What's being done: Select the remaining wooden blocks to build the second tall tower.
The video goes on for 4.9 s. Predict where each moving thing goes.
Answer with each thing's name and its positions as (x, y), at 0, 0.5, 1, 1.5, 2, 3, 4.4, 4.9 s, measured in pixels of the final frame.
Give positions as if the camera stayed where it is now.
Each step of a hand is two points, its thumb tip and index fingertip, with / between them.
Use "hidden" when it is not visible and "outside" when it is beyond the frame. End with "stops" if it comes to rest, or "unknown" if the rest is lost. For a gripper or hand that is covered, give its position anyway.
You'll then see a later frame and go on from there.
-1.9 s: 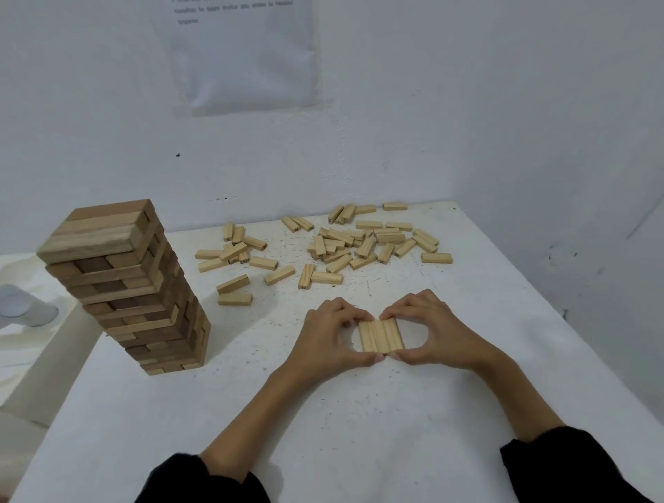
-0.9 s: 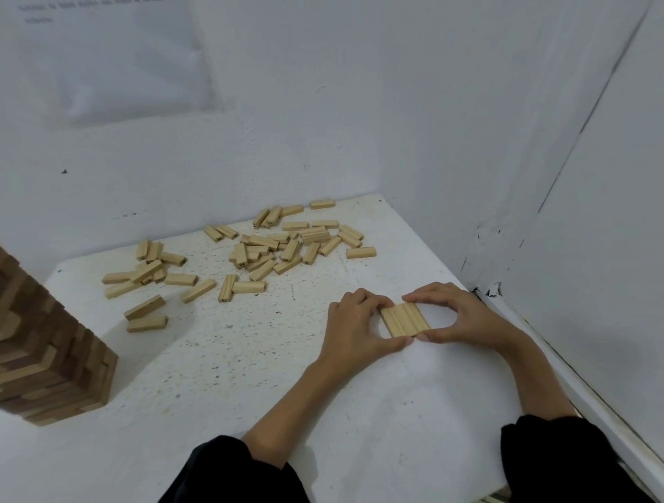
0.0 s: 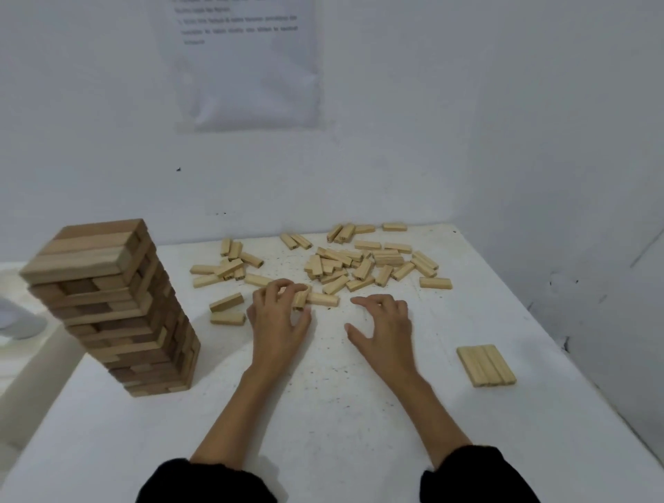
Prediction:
light wooden block: (323, 300) (332, 299) (339, 332) (337, 369) (333, 385) (330, 379) (323, 378) (325, 379)
light wooden block: (301, 298) (301, 298) (319, 308) (330, 337) (329, 364) (329, 365) (321, 367) (323, 367)
light wooden block: (283, 300) (287, 305) (292, 311) (308, 332) (319, 352) stops
left hand: (309, 305)/(304, 288) (301, 301)/(291, 286) (306, 314)/(311, 301) (330, 340)/(335, 323) (327, 365)/(330, 328) (310, 410)/(298, 337) (318, 390)/(317, 344) (321, 392)/(318, 348)
right hand: (345, 322)/(352, 296) (325, 304)/(325, 289) (342, 335)/(328, 322) (352, 372)/(345, 342) (342, 395)/(341, 354) (328, 394)/(348, 348) (321, 387)/(332, 325) (330, 390)/(332, 330)

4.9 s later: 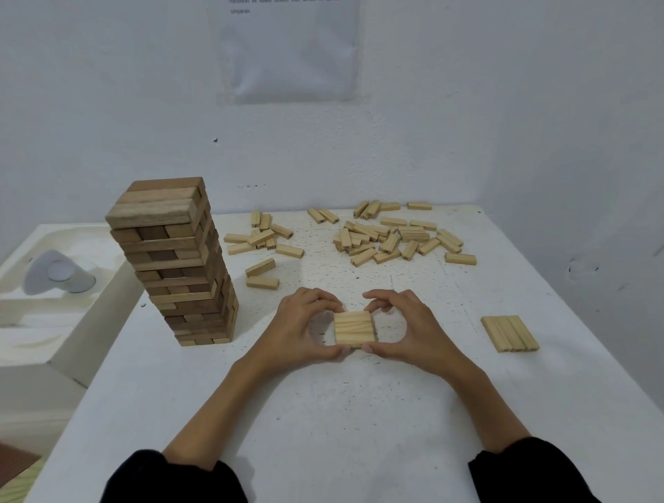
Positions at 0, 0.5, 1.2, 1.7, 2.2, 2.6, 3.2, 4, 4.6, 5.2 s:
light wooden block: (355, 338) (421, 328) (515, 333) (514, 337) stops
light wooden block: (354, 327) (421, 316) (509, 322) (510, 326) stops
light wooden block: (353, 316) (421, 305) (507, 312) (506, 316) stops
left hand: (352, 348)/(348, 310) (414, 333)/(413, 299) (520, 342)/(499, 309) (522, 346)/(494, 309) (526, 356)/(504, 293) (524, 354)/(505, 292) (417, 258)/(418, 256) (363, 243)/(348, 220) (356, 238)/(339, 220) (353, 248)/(332, 219)
right hand: (360, 348)/(363, 294) (431, 340)/(425, 297) (526, 344)/(513, 297) (524, 349)/(517, 301) (524, 354)/(517, 301) (523, 354)/(515, 301) (447, 259)/(454, 239) (394, 243)/(398, 221) (365, 232)/(377, 223) (376, 240)/(380, 225)

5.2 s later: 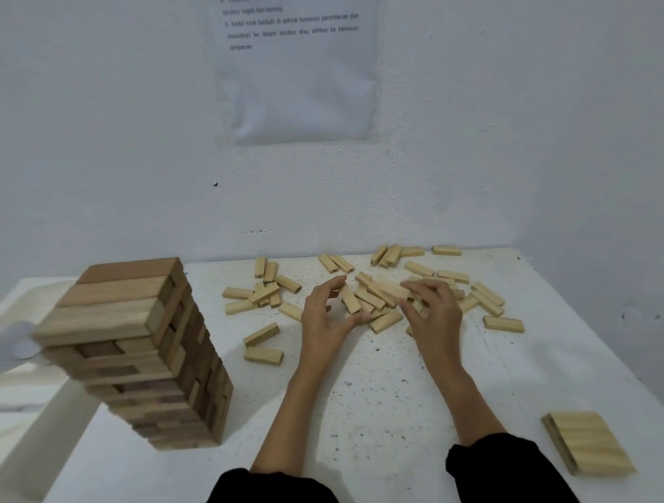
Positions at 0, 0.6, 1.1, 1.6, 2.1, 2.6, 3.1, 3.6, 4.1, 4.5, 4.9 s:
light wooden block: (350, 299) (321, 430) (351, 422) (360, 434) (361, 438) (366, 444) (366, 443) (366, 443) (368, 444) (448, 435) (554, 414)
light wooden block: (392, 289) (388, 453) (381, 468) (381, 468) (382, 468) (384, 469) (384, 464) (385, 459) (387, 459) (477, 451) (587, 425)
light wooden block: hidden (386, 394) (404, 424) (407, 421) (403, 452) (402, 443) (401, 442) (402, 442) (403, 442) (487, 434) (593, 416)
left hand: (372, 313)/(347, 275) (341, 476)/(336, 400) (363, 461)/(369, 387) (380, 477)/(384, 410) (366, 471)/(373, 394) (386, 486)/(383, 402) (386, 480)/(380, 409) (386, 484)/(376, 412) (390, 491)/(383, 419) (475, 482)/(458, 405) (585, 455)/(561, 388)
right hand: (399, 300)/(403, 281) (401, 419)/(380, 400) (393, 461)/(401, 394) (416, 442)/(401, 395) (411, 472)/(400, 409) (396, 484)/(394, 410) (390, 482)/(379, 411) (388, 479)/(379, 413) (389, 477)/(380, 416) (481, 478)/(463, 409) (588, 452)/(575, 394)

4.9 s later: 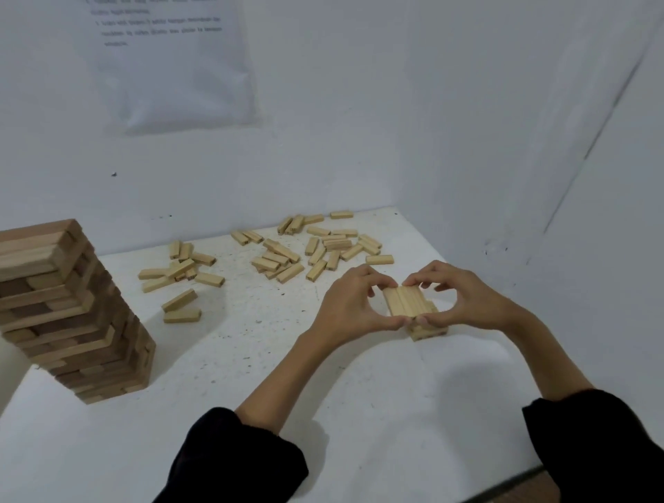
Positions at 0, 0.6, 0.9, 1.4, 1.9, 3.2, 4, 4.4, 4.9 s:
light wooden block: (394, 303) (411, 311) (412, 314) stops
light wooden block: (407, 301) (423, 309) (424, 313) stops
light wooden block: (419, 300) (434, 308) stops
light wooden block: hidden hidden hidden hidden (373, 247) (365, 243) (369, 280) (334, 326) (315, 346)
light wooden block: hidden hidden hidden hidden hidden hidden (353, 246) (306, 283) (278, 342)
light wooden block: hidden hidden hidden hidden hidden hidden hidden (292, 277) (251, 329)
left hand: (409, 321)/(398, 285) (428, 326)/(413, 294) (431, 332)/(413, 299) (434, 343)/(413, 295) (432, 336)/(417, 294) (344, 243)/(345, 235) (350, 241)/(352, 231) (310, 287)/(307, 276) (268, 323)/(277, 316)
right hand: (415, 321)/(404, 286) (430, 326)/(416, 291) (431, 329)/(415, 295) (435, 342)/(418, 291) (435, 337)/(419, 297) (367, 249)/(378, 244) (370, 276)/(369, 268) (329, 324)/(327, 304) (322, 335)/(309, 320)

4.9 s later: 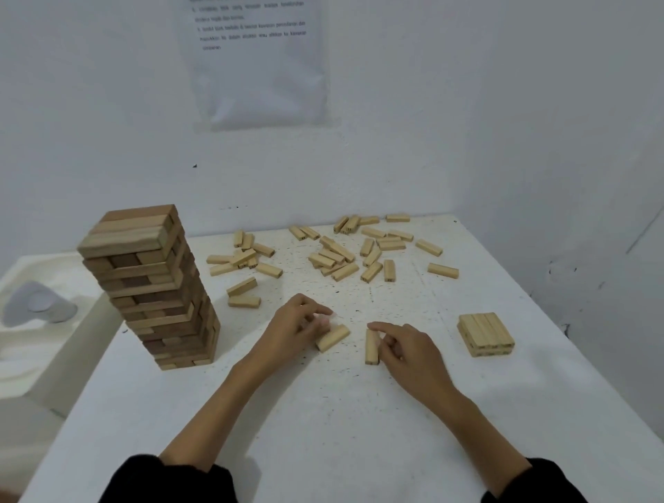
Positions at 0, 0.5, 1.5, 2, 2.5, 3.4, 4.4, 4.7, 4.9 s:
light wooden block: (371, 346) (343, 351) (339, 350) (338, 351) (338, 351) (338, 351) (389, 338) (468, 320) (497, 320)
light wooden block: (333, 337) (328, 338) (331, 340) (333, 342) (333, 340) (333, 340) (387, 327) (465, 311) (493, 311)
light wooden block: (310, 322) (310, 326) (325, 329) (331, 330) (331, 328) (331, 328) (385, 316) (462, 301) (490, 302)
left hand: (326, 318)/(334, 312) (313, 318)/(318, 314) (342, 360)/(330, 300) (337, 385)/(316, 315) (340, 389)/(314, 320) (334, 387)/(318, 319) (387, 348)/(384, 293) (460, 331)/(456, 300) (489, 328)/(486, 298)
right hand: (377, 336)/(365, 320) (349, 327)/(343, 327) (368, 337)/(352, 321) (378, 377)/(362, 334) (384, 335)/(361, 334) (372, 333)/(354, 324) (389, 346)/(380, 304) (471, 332)/(465, 292) (501, 331)/(493, 295)

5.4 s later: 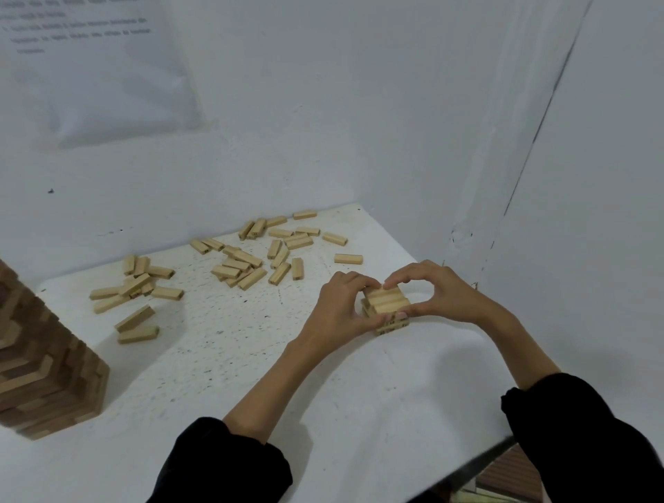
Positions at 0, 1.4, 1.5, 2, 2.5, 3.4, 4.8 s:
light wooden block: hidden hidden hidden hidden hidden (224, 268) (199, 355)
pair of light wooden blocks: (288, 271) (288, 271) (288, 271) (288, 271) (288, 271) (286, 278) (270, 309)
left hand: (391, 312)/(380, 283) (389, 318)/(358, 288) (389, 316)/(359, 290) (337, 279)/(336, 269) (238, 280)/(217, 267) (257, 265)/(227, 247) (235, 366)/(204, 318)
right hand: (394, 315)/(384, 285) (408, 295)/(394, 284) (407, 296)/(394, 284) (394, 263)/(375, 261) (268, 282)/(289, 246) (266, 285)/(282, 260) (250, 325)/(264, 295)

